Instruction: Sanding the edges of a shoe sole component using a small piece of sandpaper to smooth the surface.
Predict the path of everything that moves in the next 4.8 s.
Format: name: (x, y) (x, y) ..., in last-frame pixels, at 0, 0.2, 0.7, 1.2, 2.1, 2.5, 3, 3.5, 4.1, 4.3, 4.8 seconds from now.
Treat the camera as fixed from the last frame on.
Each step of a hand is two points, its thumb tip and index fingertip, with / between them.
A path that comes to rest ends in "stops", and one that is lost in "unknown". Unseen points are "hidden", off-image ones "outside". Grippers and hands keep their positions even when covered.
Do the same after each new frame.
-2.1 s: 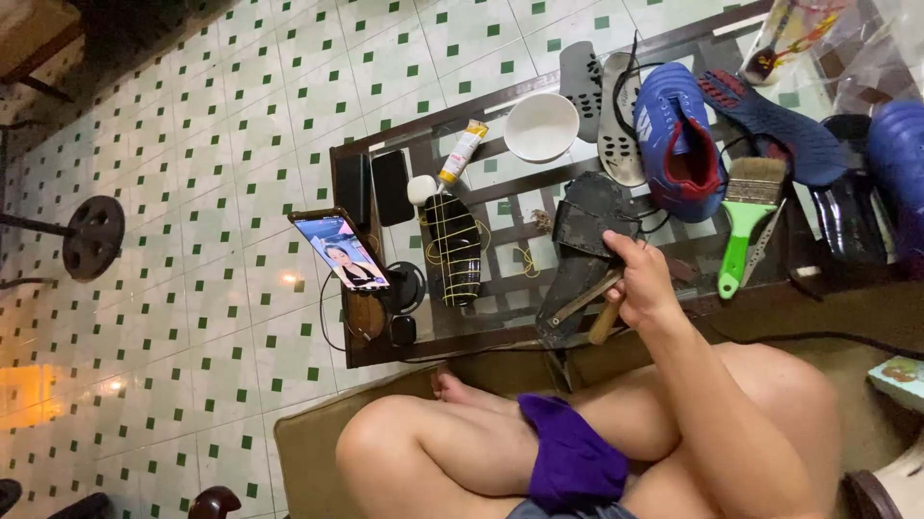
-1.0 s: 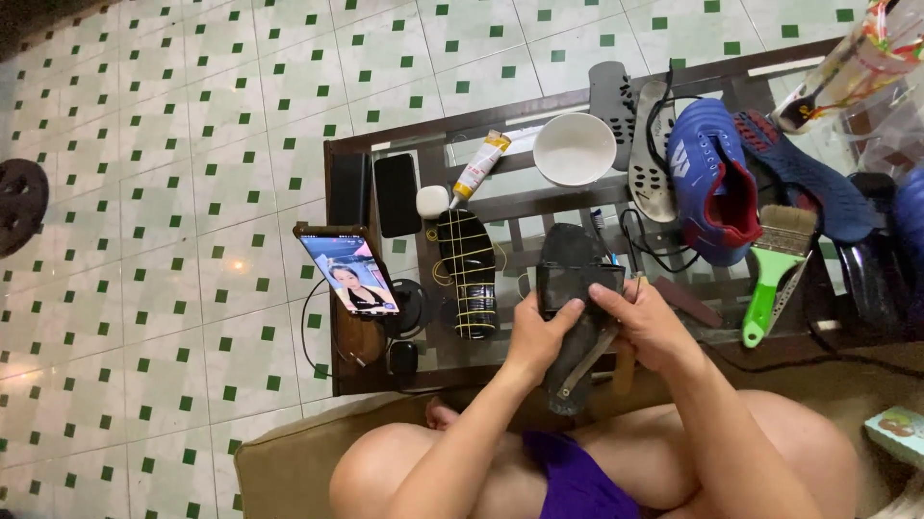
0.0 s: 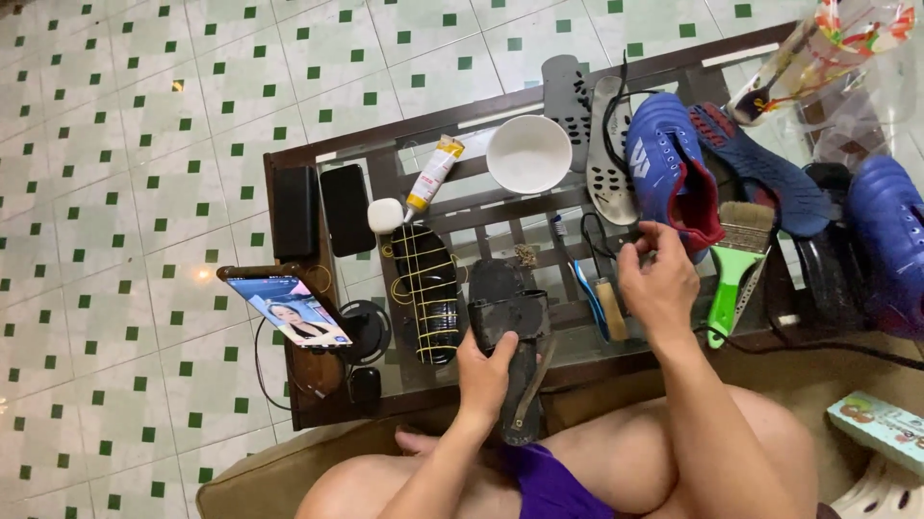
black sandal with loose strap: (513, 340) (515, 340) (513, 341) (514, 343) (514, 351) (522, 359) (521, 365) stops
awl with pale wooden handle: (611, 308) (611, 308) (617, 294) (624, 278) (570, 309) (571, 319) (565, 318) hidden hidden hidden hidden
left hand: (528, 331)/(520, 321) (522, 327)/(519, 317) (505, 318)/(509, 325) (513, 328)/(508, 335) (509, 322)/(506, 331) (512, 338)/(503, 322) (514, 340)/(510, 314) (516, 337)/(517, 327) (513, 339)/(515, 328) stops
right hand: (627, 248)/(641, 229) (623, 255)/(634, 221) (592, 285)/(612, 282) (617, 272)/(622, 264) (565, 318)/(556, 293) (573, 332)/(561, 311) (567, 339)/(555, 305) (546, 343)/(546, 322) stops

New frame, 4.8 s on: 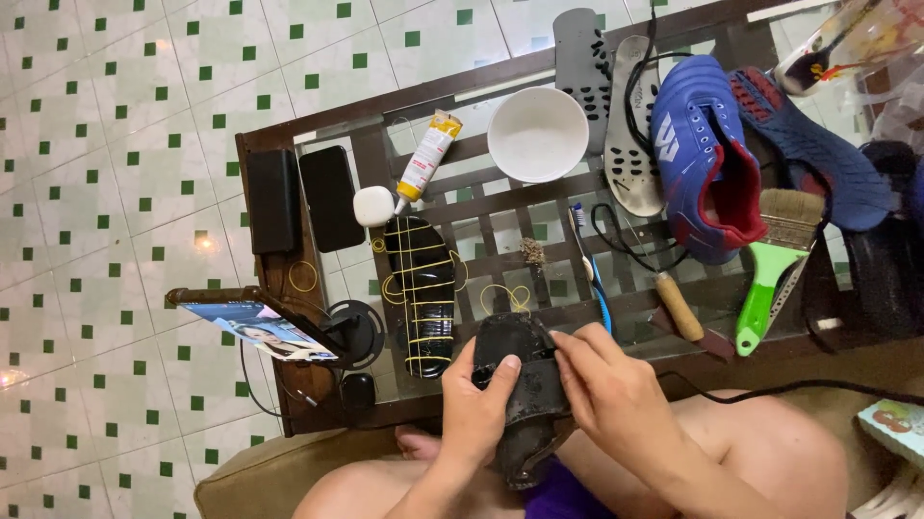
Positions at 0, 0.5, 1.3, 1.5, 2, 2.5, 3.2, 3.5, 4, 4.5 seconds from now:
awl with pale wooden handle: hidden (616, 351) (651, 369) (648, 368) (635, 370) (650, 374) (649, 373) (640, 372) stops
right hand: (562, 362)/(553, 335) (606, 351)/(565, 326) (608, 342)/(565, 329) (610, 344)/(561, 326) (585, 340)/(552, 323) stops

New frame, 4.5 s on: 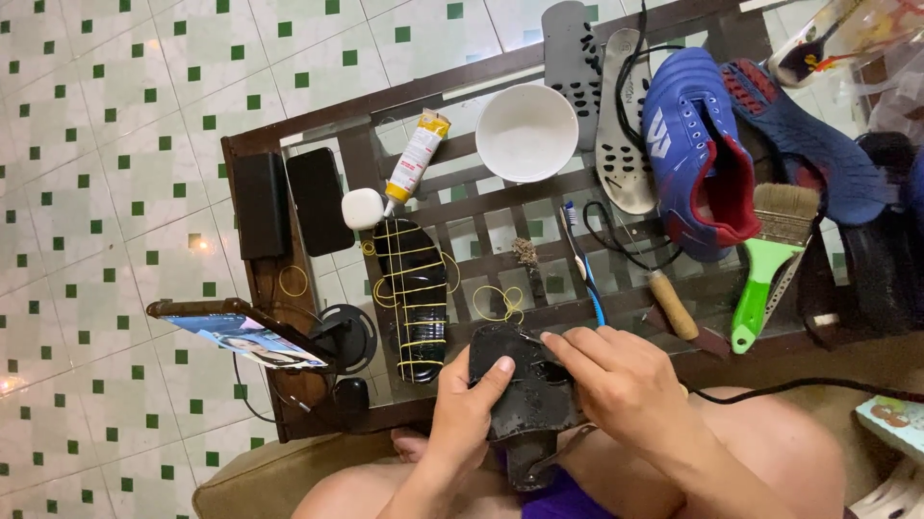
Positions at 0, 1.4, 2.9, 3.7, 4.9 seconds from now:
awl with pale wooden handle: (638, 373) (631, 332) (672, 284) (684, 271) (682, 274)
right hand: (580, 349)/(551, 338) (579, 346)/(555, 327) (586, 326)/(560, 320) (596, 319)/(568, 317) (596, 310)/(562, 315)

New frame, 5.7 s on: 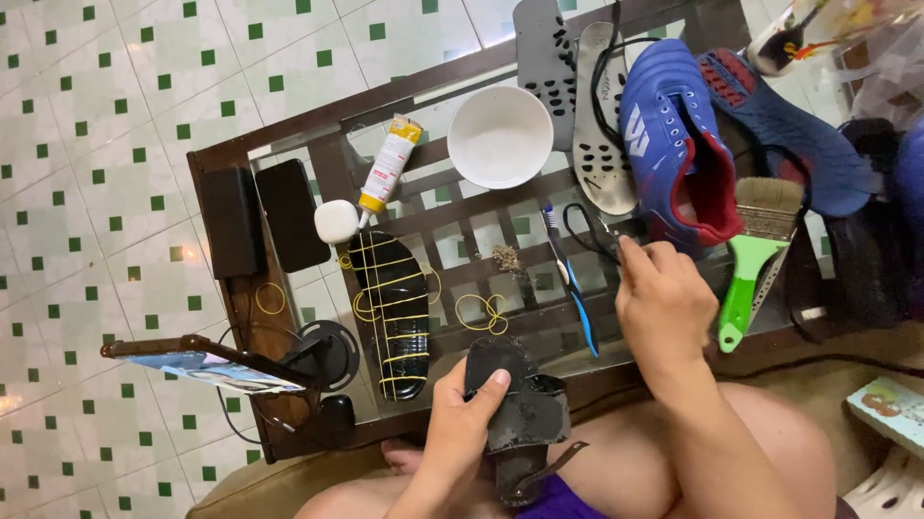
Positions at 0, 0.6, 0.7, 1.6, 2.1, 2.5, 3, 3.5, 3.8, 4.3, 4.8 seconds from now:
awl with pale wooden handle: (640, 259) (702, 284) (683, 274) stops
awl with darker wooden handle: hidden hidden hidden (636, 411) (615, 390) (636, 417) (638, 429) (601, 390) (600, 390) (594, 382) (594, 379)
left hand: (504, 370)/(510, 371) (499, 368)/(503, 370) (500, 368)/(505, 367) (499, 373)/(507, 357) stops
right hand: (631, 257)/(622, 241) (612, 263)/(624, 257) (616, 262)/(629, 259) (553, 353)/(531, 346) (553, 356)/(539, 349) (549, 358)/(523, 347) (539, 363)/(527, 362) (539, 361)/(531, 365) (539, 358)/(513, 350) (536, 360)/(514, 351) (535, 356)/(520, 352)

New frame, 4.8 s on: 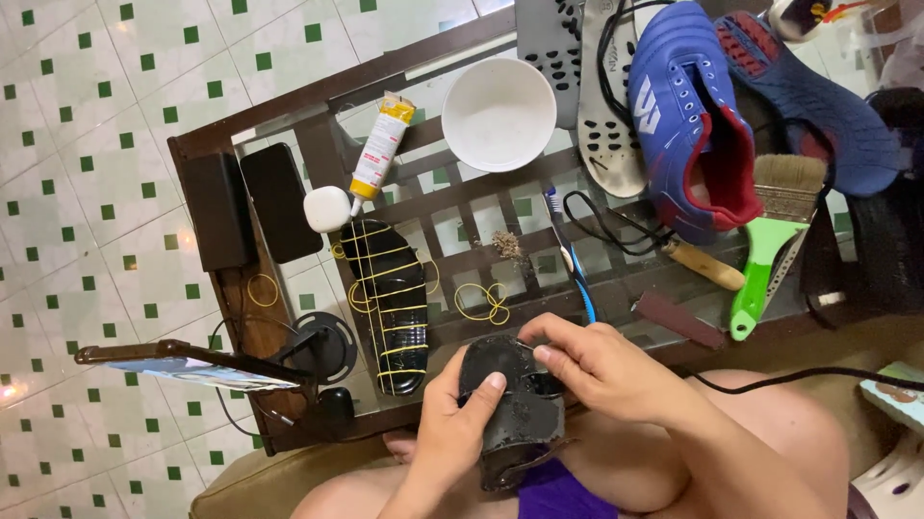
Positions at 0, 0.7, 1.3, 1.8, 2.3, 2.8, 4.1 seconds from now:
black sandal with loose strap: (515, 411) (516, 411) (512, 415) (512, 416) (505, 404) (503, 402) (421, 430)
awl with darker wooden handle: (603, 381) (604, 381) (647, 332) (679, 294) stops
blue and white toothbrush: (569, 258) (569, 258) (569, 258) (569, 258) (594, 277) (568, 332) (621, 242)
left hand: (499, 374)/(506, 354) (500, 374)/(508, 355) (498, 367)/(501, 352) (495, 369)/(500, 352) (484, 359)/(488, 342) (479, 358)/(483, 337) (403, 388)/(406, 359)
right hand: (539, 353)/(524, 348) (538, 353)/(529, 352) (560, 331)/(553, 334) (593, 240)/(602, 236) (595, 293)/(605, 294) (572, 330)/(574, 327) (654, 324)/(650, 326)

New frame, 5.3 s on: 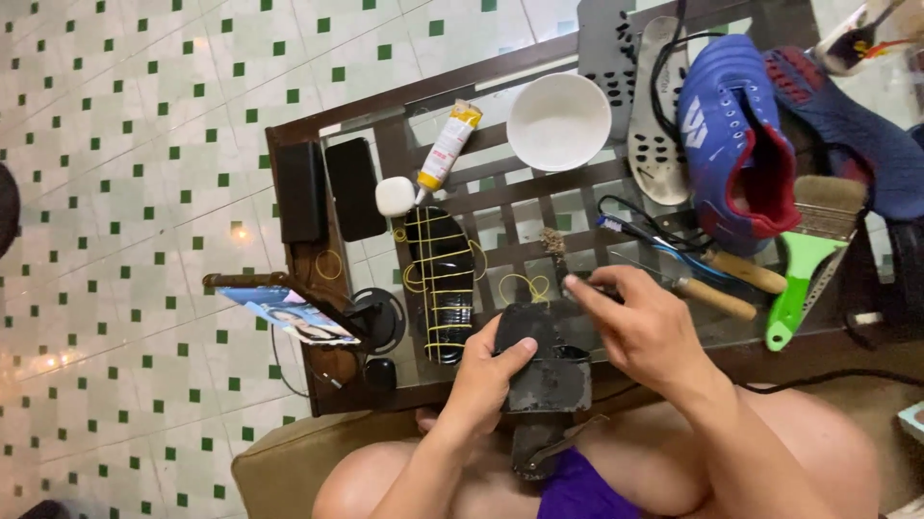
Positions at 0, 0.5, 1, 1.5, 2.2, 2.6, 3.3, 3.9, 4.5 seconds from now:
reddish-brown sandpaper piece: (599, 290) (587, 293) (554, 313) (543, 318) (613, 289) (591, 315) (602, 300) (608, 301) (615, 299)
left hand: (533, 340)/(537, 321) (531, 343)/(538, 326) (529, 343)/(538, 324) (541, 348)/(547, 332) (547, 348)/(555, 329) (542, 349)/(550, 336) (545, 356)/(551, 339) (551, 362)/(556, 345) (547, 357)/(549, 343)
right hand: (606, 304)/(572, 281) (602, 288)/(563, 295) (585, 313)/(551, 316) (555, 323)/(554, 317) (633, 286)/(612, 286) (588, 312)/(586, 311) (582, 325)/(581, 328) (610, 333)/(584, 327) (620, 331)/(592, 324)

